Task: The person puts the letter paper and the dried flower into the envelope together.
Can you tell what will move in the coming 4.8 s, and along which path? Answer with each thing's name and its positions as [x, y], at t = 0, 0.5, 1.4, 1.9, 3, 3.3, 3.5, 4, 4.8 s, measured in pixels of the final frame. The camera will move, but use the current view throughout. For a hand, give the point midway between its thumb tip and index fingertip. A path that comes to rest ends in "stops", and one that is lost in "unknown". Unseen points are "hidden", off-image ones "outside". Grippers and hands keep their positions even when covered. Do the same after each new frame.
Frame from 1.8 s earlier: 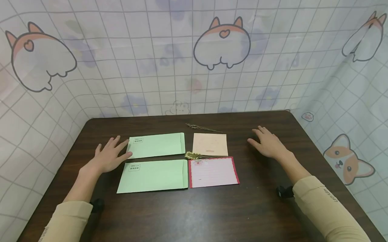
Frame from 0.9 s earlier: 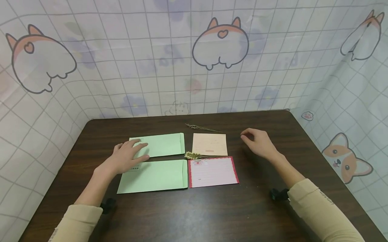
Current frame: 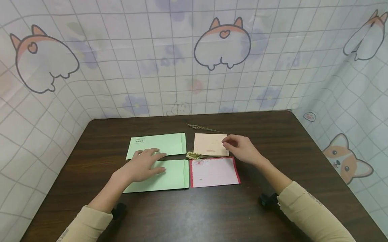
left hand: [166, 160] [172, 165] [176, 172] [173, 172] [171, 171] stops
right hand: [221, 143] [212, 148] [192, 163] [187, 167] [184, 170] [185, 170] [188, 168] [201, 160] [217, 154]

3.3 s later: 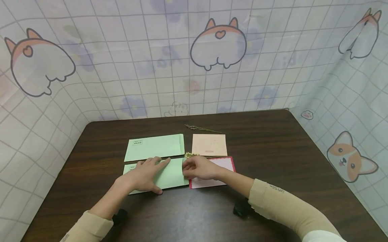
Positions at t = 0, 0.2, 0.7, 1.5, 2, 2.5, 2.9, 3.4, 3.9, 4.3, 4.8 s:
right hand: [183, 171] [186, 169] [199, 161] [215, 154] [221, 150] [227, 149] [227, 150] [225, 153] [227, 158] [228, 159] [227, 155]

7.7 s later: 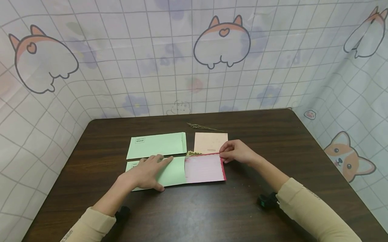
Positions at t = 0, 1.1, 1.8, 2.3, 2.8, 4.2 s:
red-bordered letter paper: [201, 169] [194, 168] [191, 169] [188, 170] stops
right hand: [218, 153] [212, 153] [209, 153] [204, 156] [200, 157] [190, 158]

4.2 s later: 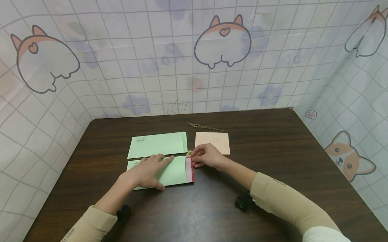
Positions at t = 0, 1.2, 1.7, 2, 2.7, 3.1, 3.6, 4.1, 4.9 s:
yellow dried flower: [190, 153] [190, 153] [190, 153] [190, 153] [190, 153] [190, 153] [190, 153] [201, 157] [202, 157]
right hand: [191, 157] [187, 158] [188, 159] [193, 161] [216, 155] [221, 152] [223, 152] [224, 155] [221, 156]

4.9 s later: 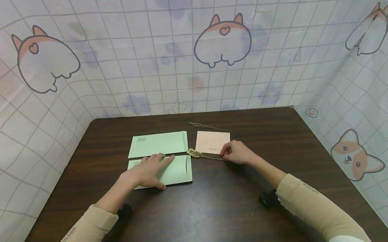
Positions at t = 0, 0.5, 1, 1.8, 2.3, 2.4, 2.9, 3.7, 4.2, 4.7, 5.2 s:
yellow dried flower: [202, 156] [201, 157] [201, 155] [202, 152] [203, 151] [203, 151] [203, 157] [199, 163] [193, 164] [190, 164] [189, 163]
right hand: [222, 155] [221, 158] [222, 156] [222, 155] [224, 154] [224, 155] [225, 158] [219, 161] [214, 162] [209, 162] [207, 161]

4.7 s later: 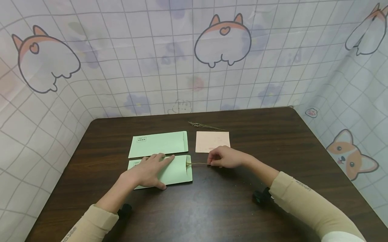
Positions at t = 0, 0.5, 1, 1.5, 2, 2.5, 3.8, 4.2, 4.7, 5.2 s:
right hand: [209, 162] [207, 161] [206, 162] [206, 162] [205, 162] [203, 162] [196, 161] [194, 159] [192, 161] [190, 162]

